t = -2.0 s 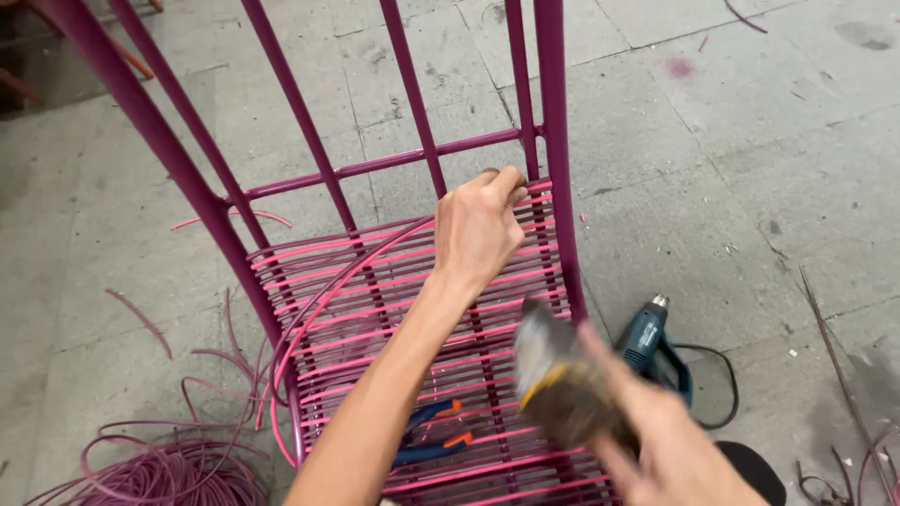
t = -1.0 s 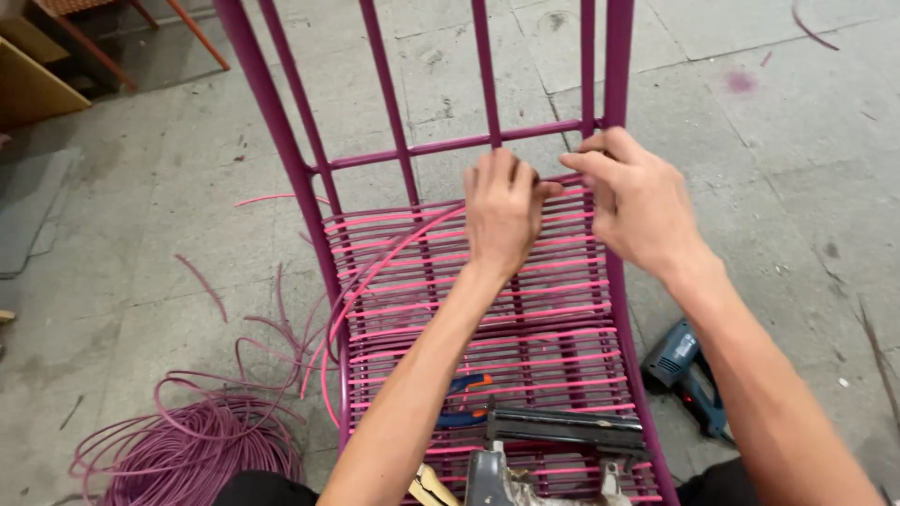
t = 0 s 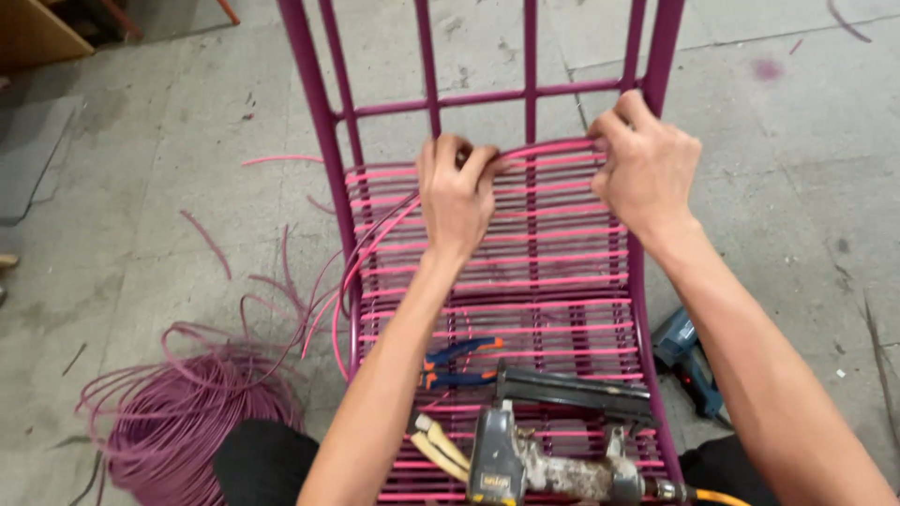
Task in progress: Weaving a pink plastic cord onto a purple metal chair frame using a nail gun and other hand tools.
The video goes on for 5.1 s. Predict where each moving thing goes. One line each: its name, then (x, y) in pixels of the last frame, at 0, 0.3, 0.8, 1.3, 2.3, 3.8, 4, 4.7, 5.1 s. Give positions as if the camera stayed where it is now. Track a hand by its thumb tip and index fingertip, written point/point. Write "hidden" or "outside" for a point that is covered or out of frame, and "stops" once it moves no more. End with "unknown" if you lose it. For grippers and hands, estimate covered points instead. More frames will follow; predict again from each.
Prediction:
blue Bosch heat gun: (682, 351) (682, 351) (682, 351) (686, 340) (828, 270) (600, 272) (596, 269) (589, 264) (567, 270)
pink and purple plastic cord strands: (485, 163) (477, 159) (480, 163) (472, 174) (454, 177) (443, 154) (433, 156) (418, 165) (411, 163)
left hand: (506, 159)/(491, 149) (496, 154)/(494, 140) (483, 164)/(494, 149) (469, 166)/(499, 136) (465, 172)/(495, 149) (451, 146)/(439, 149) (446, 157)/(436, 158) (435, 162)/(421, 164) (433, 161)/(412, 166)
right hand: (607, 154)/(595, 142) (605, 146)/(594, 143) (689, 129)/(681, 103) (689, 348)/(686, 332) (823, 332)/(779, 289) (546, 314)/(563, 331) (540, 323)/(560, 332) (535, 321)/(567, 292) (539, 341)/(543, 317)

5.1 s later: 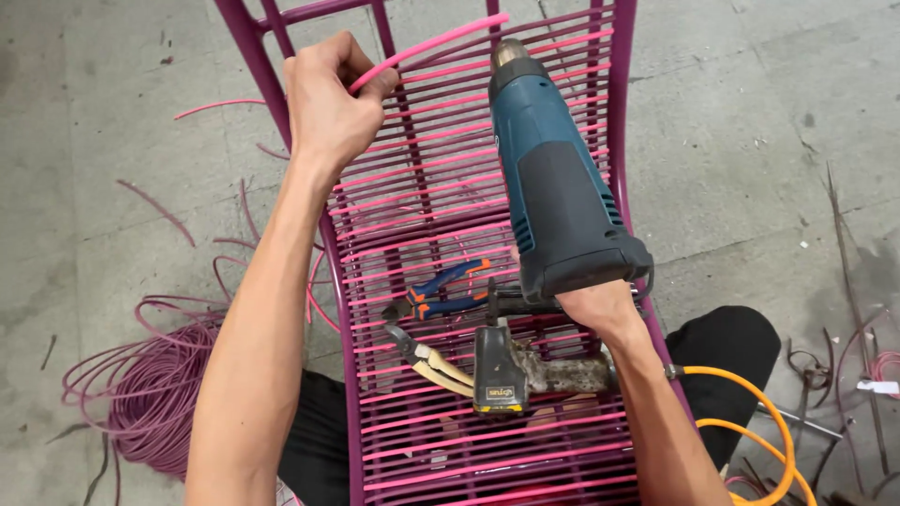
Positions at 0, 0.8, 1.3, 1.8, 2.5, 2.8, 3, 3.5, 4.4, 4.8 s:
blue Bosch heat gun: (555, 183) (483, 197) (498, 178) (567, 159) (508, 170) (420, 184) (392, 192) (388, 203) (565, 162) (585, 157)
pink and purple plastic cord strands: (363, 79) (293, 90) (264, 80) (252, 85) (256, 75) (269, 76) (269, 81) (274, 80) (243, 84) (234, 85)
left hand: (389, 73)/(365, 81) (325, 89)/(299, 104) (309, 86)/(285, 97) (296, 85)/(288, 90) (298, 84)/(270, 103) (308, 76)/(289, 101) (308, 78)/(298, 99) (311, 77)/(292, 103) (287, 86)/(261, 110) (280, 85)/(274, 103)
right hand: (534, 263)/(535, 238) (501, 270)/(499, 251) (484, 262)/(490, 236) (522, 239)/(545, 228) (483, 248)/(503, 244) (425, 262)/(441, 259) (406, 273)/(421, 254) (401, 279)/(403, 257) (524, 234)/(544, 224) (529, 235)/(546, 222)

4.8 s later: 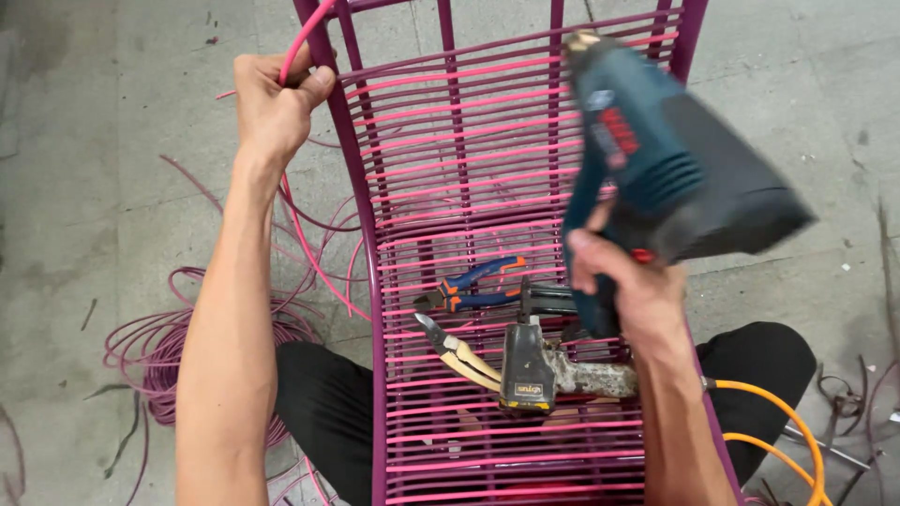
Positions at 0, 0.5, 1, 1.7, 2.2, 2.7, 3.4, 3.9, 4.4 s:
blue Bosch heat gun: (661, 162) (716, 184) (752, 187) (701, 202) stops
pink and purple plastic cord strands: (287, 70) (294, 50) (517, 56) (497, 54) (501, 61) (510, 64) (497, 80) (499, 71) (493, 72)
left hand: (330, 72)/(323, 91) (301, 65)/(308, 58) (529, 50)/(534, 48) (536, 41)/(518, 41) (546, 41)/(528, 23) (556, 42)/(546, 34) (543, 50)/(530, 30) (523, 69)/(560, 36) (519, 77)/(553, 43)
right hand: (576, 238)/(594, 225) (693, 305)/(667, 276) (720, 224)/(735, 216) (710, 74)/(705, 63) (618, 33)/(595, 30) (642, 43)/(608, 23) (574, 91)/(566, 37) (639, 55)/(603, 35) (626, 53)/(595, 39)

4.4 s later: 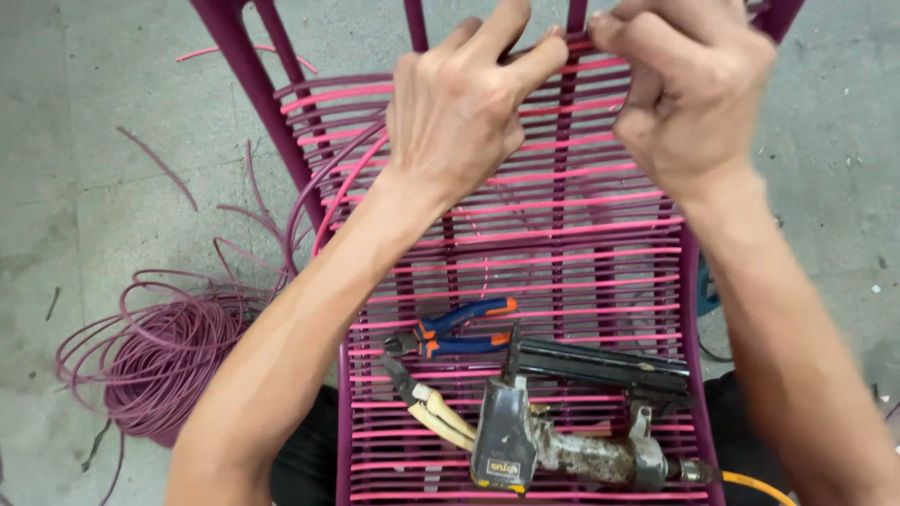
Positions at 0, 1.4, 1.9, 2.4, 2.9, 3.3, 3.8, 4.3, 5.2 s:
pneumatic nail gun: (565, 426) (565, 426) (638, 360) (724, 282) (678, 200) (657, 188) (645, 177) (617, 151) (558, 376)
left hand: (511, 83)/(557, 44) (496, 48)/(519, 52) (488, 48)/(518, 47) (496, 58)/(520, 32) (498, 60)/(512, 37) (499, 60)/(510, 40) (493, 61)/(515, 34) (495, 60)/(518, 41) (494, 75)/(531, 45)
right hand: (653, 60)/(613, 41) (599, 160)/(611, 88) unknown

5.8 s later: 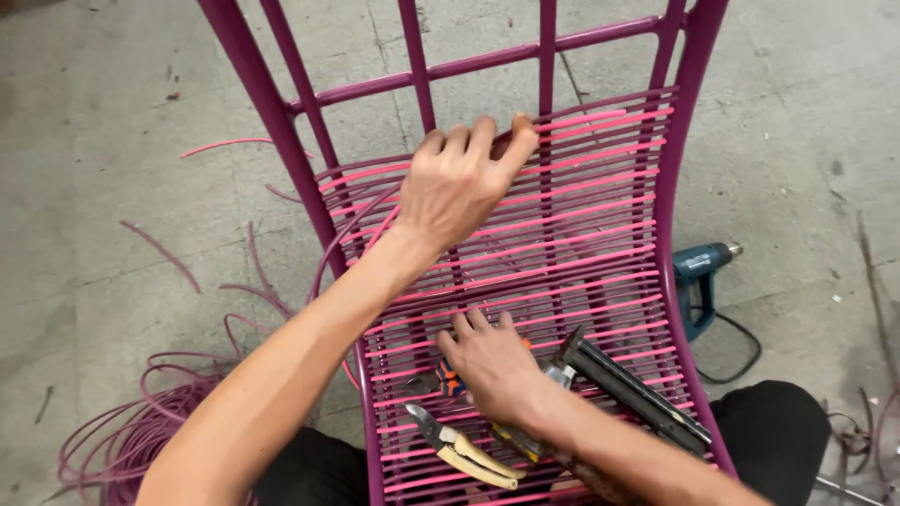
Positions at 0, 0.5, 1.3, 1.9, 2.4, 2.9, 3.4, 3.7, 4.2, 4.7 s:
blue and orange cutting pliers: (453, 375) (566, 267) (535, 207) (564, 228) (459, 376) (475, 378) stops
pink and purple plastic cord strands: (478, 148) (476, 148) (500, 116) (494, 125) (476, 139) (486, 146) (497, 144) (488, 143) stops
left hand: (500, 147)/(518, 116) (503, 146)/(513, 118) (499, 122)/(497, 118) (521, 129)/(498, 137) (513, 126)/(515, 103) (505, 150)/(530, 126) (510, 153)/(537, 118) (514, 134)/(547, 114) (507, 144)/(513, 152) (502, 148)/(531, 139)
right hand: (474, 387)/(448, 341) (569, 261)/(526, 253) (545, 211)/(504, 208) (598, 283)/(593, 227) (471, 409)/(472, 351) (484, 374)/(482, 341) (601, 124)/(587, 106) (606, 136)/(579, 110) (607, 132)/(581, 120) (595, 125)/(575, 118)

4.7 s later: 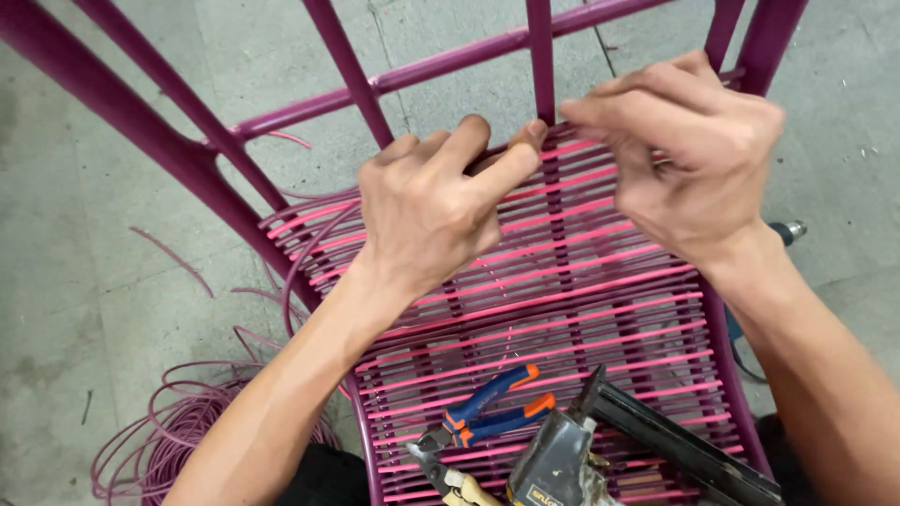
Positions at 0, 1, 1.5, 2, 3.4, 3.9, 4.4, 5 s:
pneumatic nail gun: (605, 457) (605, 457) hidden hidden hidden hidden (682, 248) (719, 338)
pink and purple plastic cord strands: (478, 157) (472, 155) (466, 148) (463, 154) (457, 158) (455, 155) (460, 151) (457, 160)
left hand: (498, 159)/(533, 149) (485, 144)/(515, 137) (492, 127)/(503, 134) (480, 141)/(519, 118) (490, 149)/(499, 131) (488, 145)/(500, 127) (491, 138)/(487, 140) (474, 150)/(510, 135)
right hand: (618, 125)/(590, 119) (616, 156)/(560, 116) unknown

